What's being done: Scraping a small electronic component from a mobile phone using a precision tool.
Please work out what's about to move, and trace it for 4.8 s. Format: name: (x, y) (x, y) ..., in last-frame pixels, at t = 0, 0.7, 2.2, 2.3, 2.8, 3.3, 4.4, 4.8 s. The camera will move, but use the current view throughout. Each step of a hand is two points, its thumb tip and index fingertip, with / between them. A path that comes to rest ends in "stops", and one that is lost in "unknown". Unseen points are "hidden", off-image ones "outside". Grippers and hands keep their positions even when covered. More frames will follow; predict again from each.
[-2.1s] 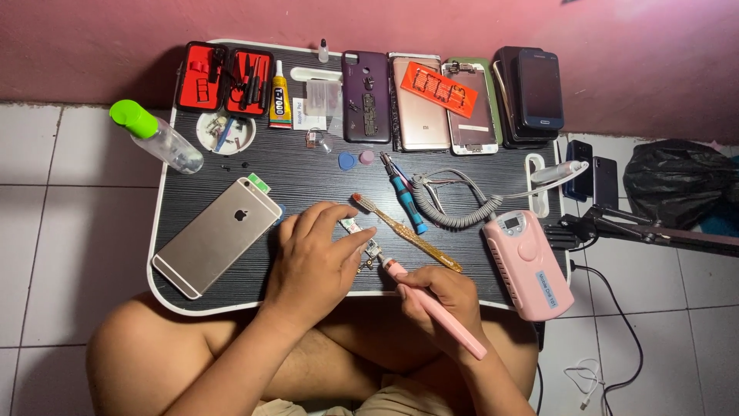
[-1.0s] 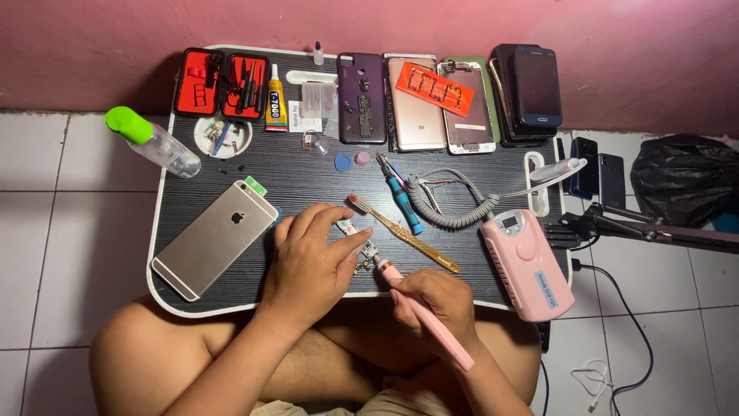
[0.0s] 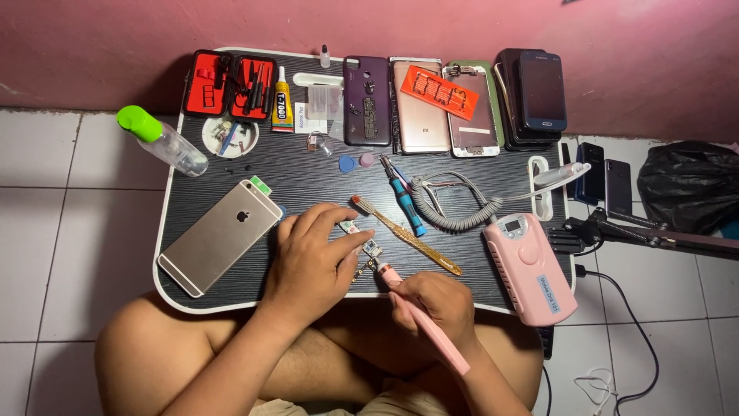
right hand: (395, 290)/(400, 294) (395, 291)/(400, 295) (402, 278)/(401, 277) (401, 279)/(400, 278) (398, 276)/(400, 278) (398, 276)/(402, 280) (401, 279)/(396, 277) (400, 277)/(397, 276)

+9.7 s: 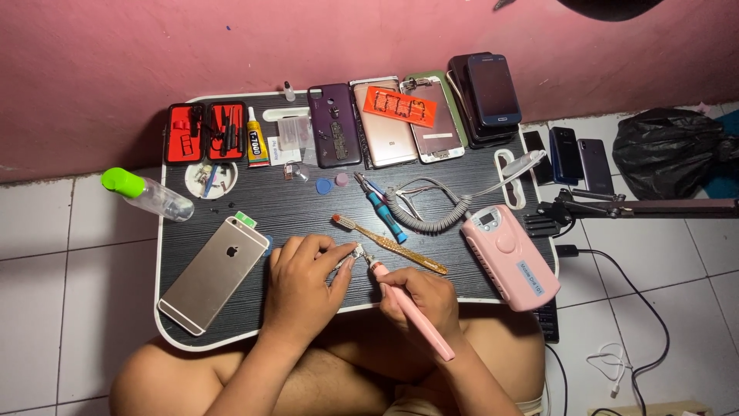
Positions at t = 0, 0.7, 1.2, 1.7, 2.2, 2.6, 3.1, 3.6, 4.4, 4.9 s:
pink pen-shaped rotary tool: (411, 310) (408, 310) (417, 321) (426, 316) (413, 318) stops
left hand: (349, 262)/(355, 247) (349, 263)/(355, 247) (341, 264)/(359, 251) (335, 273)/(348, 254) (338, 254)/(357, 245) (346, 258)/(355, 249) stops
right hand: (385, 288)/(384, 284) (383, 285)/(382, 283) (386, 304)/(391, 289) (399, 308)/(400, 293) (390, 307)/(389, 289) stops

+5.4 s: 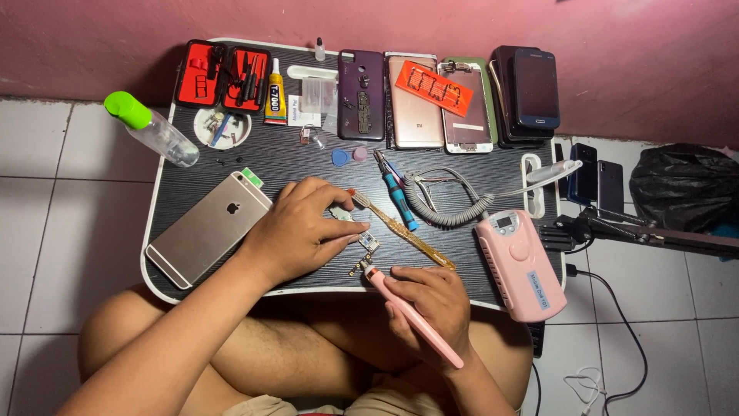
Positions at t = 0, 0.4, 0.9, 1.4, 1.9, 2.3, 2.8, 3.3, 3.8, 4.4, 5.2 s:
pink pen-shaped rotary tool: (413, 315) (415, 318) (417, 321) (417, 316) (412, 313) (408, 310) (395, 298) (419, 314) (416, 311) stops

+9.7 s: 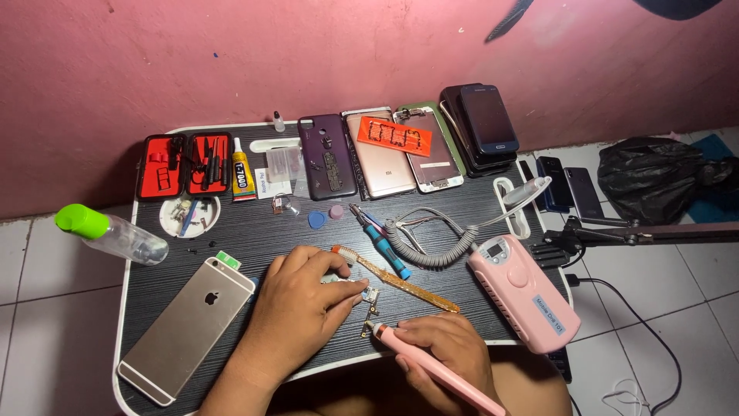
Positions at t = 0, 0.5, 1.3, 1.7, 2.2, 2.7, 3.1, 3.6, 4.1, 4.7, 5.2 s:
pink pen-shaped rotary tool: (438, 369) (436, 370) (438, 372) (438, 372) (437, 371) (438, 372) (439, 372) (440, 370) (440, 370) (488, 369) (342, 398)
left hand: (357, 297)/(367, 286) (357, 297)/(367, 287) (357, 296)/(366, 287) (355, 297)/(366, 287) (356, 296)/(365, 286) (357, 297)/(367, 285) (357, 297)/(367, 285) (357, 297)/(367, 287) (357, 296)/(368, 286) (360, 311)/(358, 309) (292, 363)/(370, 345)
right hand: (402, 357)/(398, 335) (398, 359)/(395, 340) (400, 359)/(395, 340) (402, 360)/(396, 340) (400, 363)/(395, 344) (401, 363)/(395, 343) (404, 366)/(396, 346) (404, 362)/(395, 342) (403, 361)/(396, 341) (449, 362)/(480, 358) outside

